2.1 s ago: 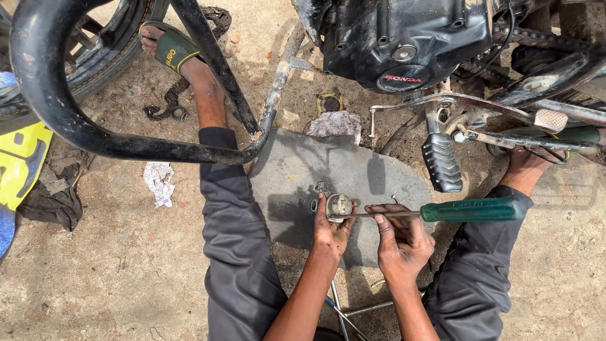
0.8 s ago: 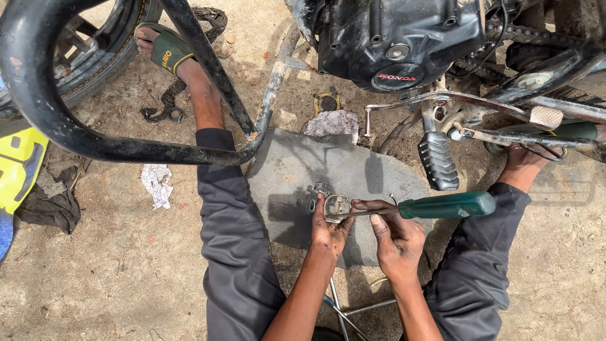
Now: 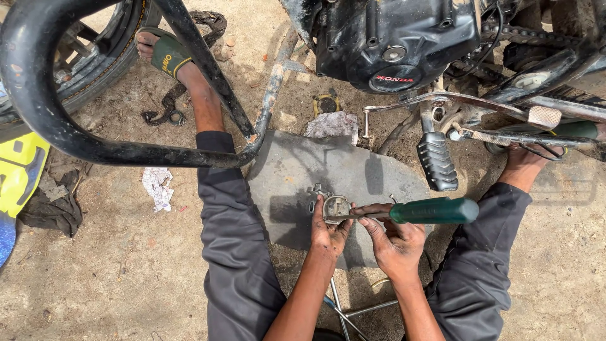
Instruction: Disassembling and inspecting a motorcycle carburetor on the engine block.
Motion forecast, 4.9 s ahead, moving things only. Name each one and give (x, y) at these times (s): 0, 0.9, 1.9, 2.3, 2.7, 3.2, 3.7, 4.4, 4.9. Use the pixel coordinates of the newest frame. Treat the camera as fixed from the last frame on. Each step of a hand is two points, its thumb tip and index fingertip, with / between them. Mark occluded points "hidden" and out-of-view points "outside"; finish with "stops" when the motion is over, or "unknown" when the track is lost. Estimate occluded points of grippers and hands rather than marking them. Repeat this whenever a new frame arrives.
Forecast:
green-handled screwdriver: (403, 213) (407, 207) (415, 218) (413, 210) (469, 227) (455, 226) (451, 226) (435, 220) (404, 209)
right hand: (361, 221)/(365, 212) (364, 218)/(362, 208) (355, 221)/(362, 208) (359, 218)/(362, 199) (403, 213)/(402, 201) (400, 208)/(400, 202) (397, 209)/(397, 202) (389, 213)/(398, 207) (398, 227)/(394, 224)

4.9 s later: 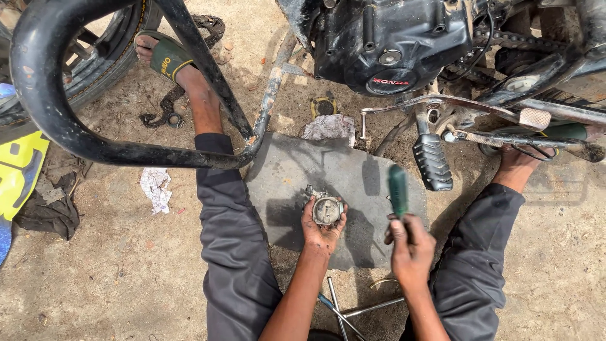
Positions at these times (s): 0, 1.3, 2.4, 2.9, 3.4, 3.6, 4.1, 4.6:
green-handled screwdriver: (399, 204) (349, 201) (360, 222) (368, 213) (340, 233) (353, 223) (335, 243) (351, 227)
metal carburetor body: (322, 206) (328, 214) (311, 210) (304, 204) stops
left hand: (311, 197)/(331, 197) (315, 202)/(334, 203) (310, 198)/(316, 201) (311, 201)/(295, 195) (303, 203)/(296, 196) (302, 205)/(295, 198) (304, 206)/(295, 199) (306, 208)/(297, 203)
right hand: (394, 222)/(390, 218) (333, 236)/(337, 208) (370, 238)/(377, 227) (366, 238)/(363, 232) (345, 262)/(340, 259) (351, 255)/(347, 243) (337, 271)/(338, 263) (347, 257)/(342, 244)

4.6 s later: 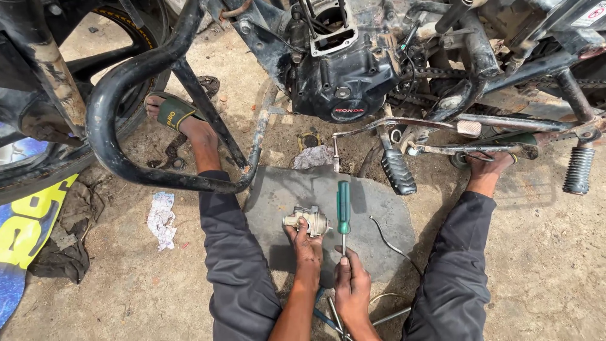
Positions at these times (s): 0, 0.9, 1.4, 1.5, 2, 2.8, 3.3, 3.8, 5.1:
green-handled screwdriver: (344, 232) (338, 245) (352, 236) (361, 227) (336, 239) (383, 220) (346, 251) (372, 223) (356, 227)
metal carburetor body: (302, 220) (301, 222) (300, 226) (302, 226) (301, 226) (310, 216) (312, 221) stops
round metal carburetor float bowl: (320, 224) (320, 226) (310, 231) (310, 231) (309, 235) (313, 233) (315, 236) (320, 234) (332, 225)
left hand: (304, 222)/(296, 219) (298, 222)/(294, 217) (274, 227)/(306, 218) (277, 226)/(311, 218) (285, 224)/(319, 218) (286, 216)/(322, 213) (289, 215)/(321, 212) (292, 216)/(317, 211) (311, 216)/(315, 211)
right hand: (342, 260)/(337, 249) (337, 270)/(331, 268) (356, 259)/(346, 264) (363, 251)/(353, 255) (349, 261)/(344, 261) (379, 237)/(373, 245) (359, 258)/(362, 260) (352, 241)/(354, 248) (331, 237)/(334, 240)

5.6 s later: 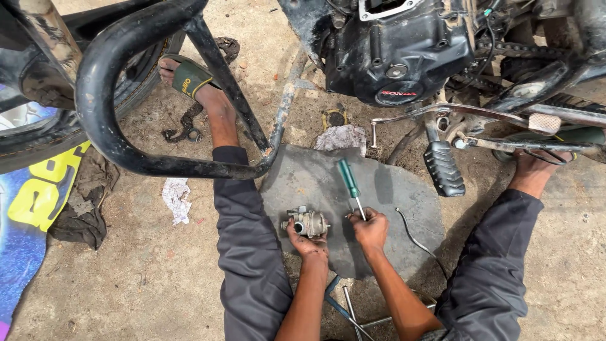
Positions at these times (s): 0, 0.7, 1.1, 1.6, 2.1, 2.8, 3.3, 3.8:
green-handled screwdriver: (355, 195) (340, 175) (364, 220) (376, 251) (350, 251) (391, 222) (393, 221) (406, 223)
metal carburetor body: (303, 222) (304, 218) (308, 223) (323, 211) (317, 208) stops
round metal carburetor float bowl: (319, 224) (321, 221) (323, 228) (338, 222) stops
left hand: (290, 220)/(300, 212) (292, 215)/(303, 209) (288, 220)/(307, 211) (309, 206)/(322, 200) (308, 202)/(318, 193) (310, 204)/(320, 193) (304, 199)/(319, 192) (304, 200)/(318, 190)
right hand: (353, 216)/(356, 214) (347, 188)/(349, 184) (371, 233)/(367, 240) (388, 273)/(379, 273) (363, 267)/(353, 274) (386, 249)/(375, 262) (387, 249)/(379, 264) (403, 248)/(390, 262)

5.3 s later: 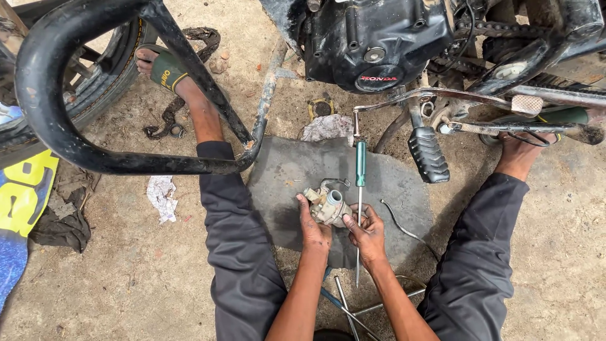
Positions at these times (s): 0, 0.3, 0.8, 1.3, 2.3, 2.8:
round metal carburetor float bowl: (343, 217) (341, 218) (340, 218) (346, 219) (353, 223) (358, 208)
right hand: (344, 218)/(350, 210) (341, 220)/(346, 206) (345, 221)/(345, 208) (358, 218)/(350, 208) (370, 221)/(358, 210) (376, 200)/(365, 199)

